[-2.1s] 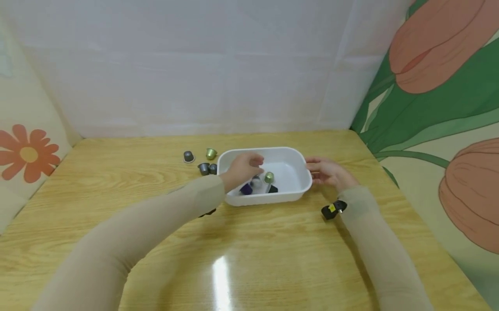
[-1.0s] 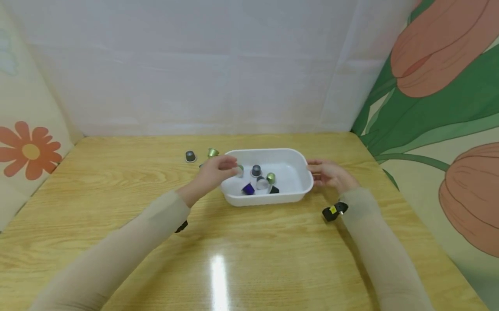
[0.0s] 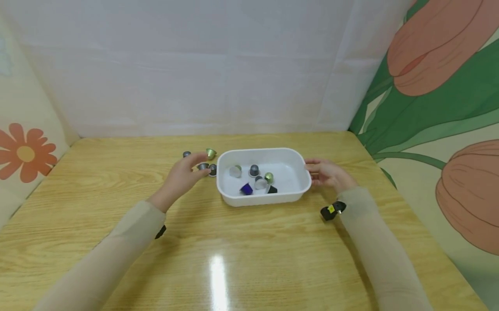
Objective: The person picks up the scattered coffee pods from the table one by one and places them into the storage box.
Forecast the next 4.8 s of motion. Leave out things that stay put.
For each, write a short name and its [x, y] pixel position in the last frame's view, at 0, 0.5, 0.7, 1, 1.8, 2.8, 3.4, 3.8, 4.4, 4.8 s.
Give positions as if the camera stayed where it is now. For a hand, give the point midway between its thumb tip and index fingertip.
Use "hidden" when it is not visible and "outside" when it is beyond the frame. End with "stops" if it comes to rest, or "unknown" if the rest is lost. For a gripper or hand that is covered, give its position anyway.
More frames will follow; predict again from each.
dark gray coffee pod: [203, 167] [203, 167] [203, 167] [203, 167] [203, 169] [201, 169] [195, 171] [194, 174] stops
left hand: [201, 162] [195, 165] [196, 165] [198, 165] [199, 168] [197, 171] [191, 172] [191, 175] stops

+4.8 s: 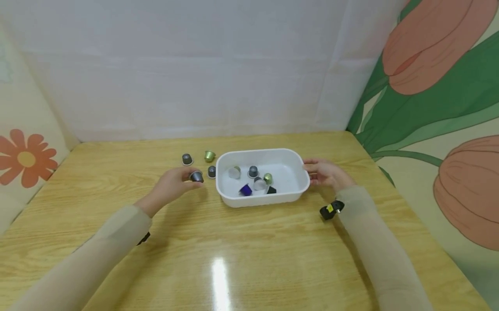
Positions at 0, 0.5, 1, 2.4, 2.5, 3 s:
dark gray coffee pod: [196, 176] [201, 175] [210, 169] [238, 168] [240, 167] [247, 164]
left hand: [194, 178] [200, 178] [208, 172] [236, 171] [238, 170] [245, 168]

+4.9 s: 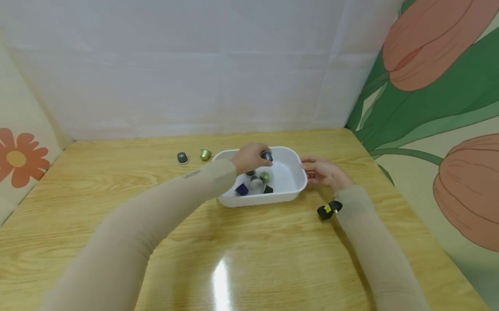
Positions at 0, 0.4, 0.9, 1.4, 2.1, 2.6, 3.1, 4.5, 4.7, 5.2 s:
dark gray coffee pod: [267, 156] [269, 155] [267, 166] stops
left hand: [262, 159] [265, 158] [263, 155] [250, 153] [226, 151] [213, 153] [202, 158] [201, 167] stops

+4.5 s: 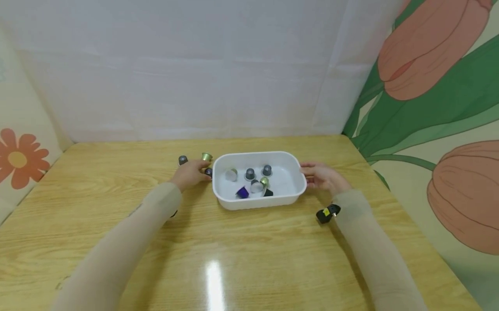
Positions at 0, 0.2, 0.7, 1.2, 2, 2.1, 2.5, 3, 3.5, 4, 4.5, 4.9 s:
dark gray coffee pod: [208, 173] [208, 173] [207, 174] [201, 174] [198, 172] [199, 172] [203, 171] [210, 171] [222, 171] [232, 172] [243, 170] [248, 171]
left hand: [203, 170] [204, 172] [202, 172] [196, 172] [193, 170] [193, 170] [197, 169] [205, 169] [216, 169] [225, 169] [236, 169] [243, 170]

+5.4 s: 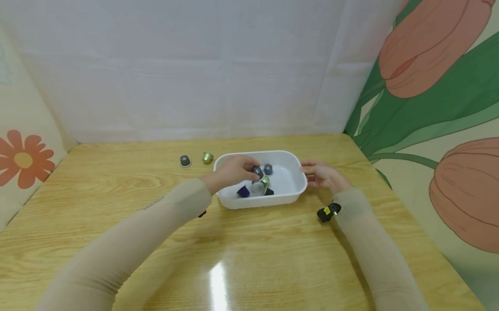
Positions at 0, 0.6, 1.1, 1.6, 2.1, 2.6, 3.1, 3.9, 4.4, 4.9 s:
dark gray coffee pod: [257, 173] [267, 174] [273, 174] [285, 186] stops
left hand: [252, 172] [262, 173] [268, 174] [267, 174] [254, 173] [241, 172] [222, 168] [201, 164] [195, 164] [192, 163]

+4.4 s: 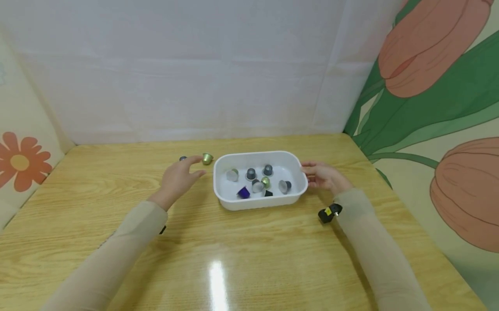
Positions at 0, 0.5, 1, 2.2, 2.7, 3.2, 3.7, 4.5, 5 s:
dark gray coffee pod: [183, 158] [183, 158] [183, 158] [183, 158] [184, 162] [185, 162] [183, 164] [182, 169] [178, 169]
left hand: [195, 165] [192, 164] [186, 163] [180, 161] [178, 161] [181, 162] [178, 163] [177, 168] [174, 168]

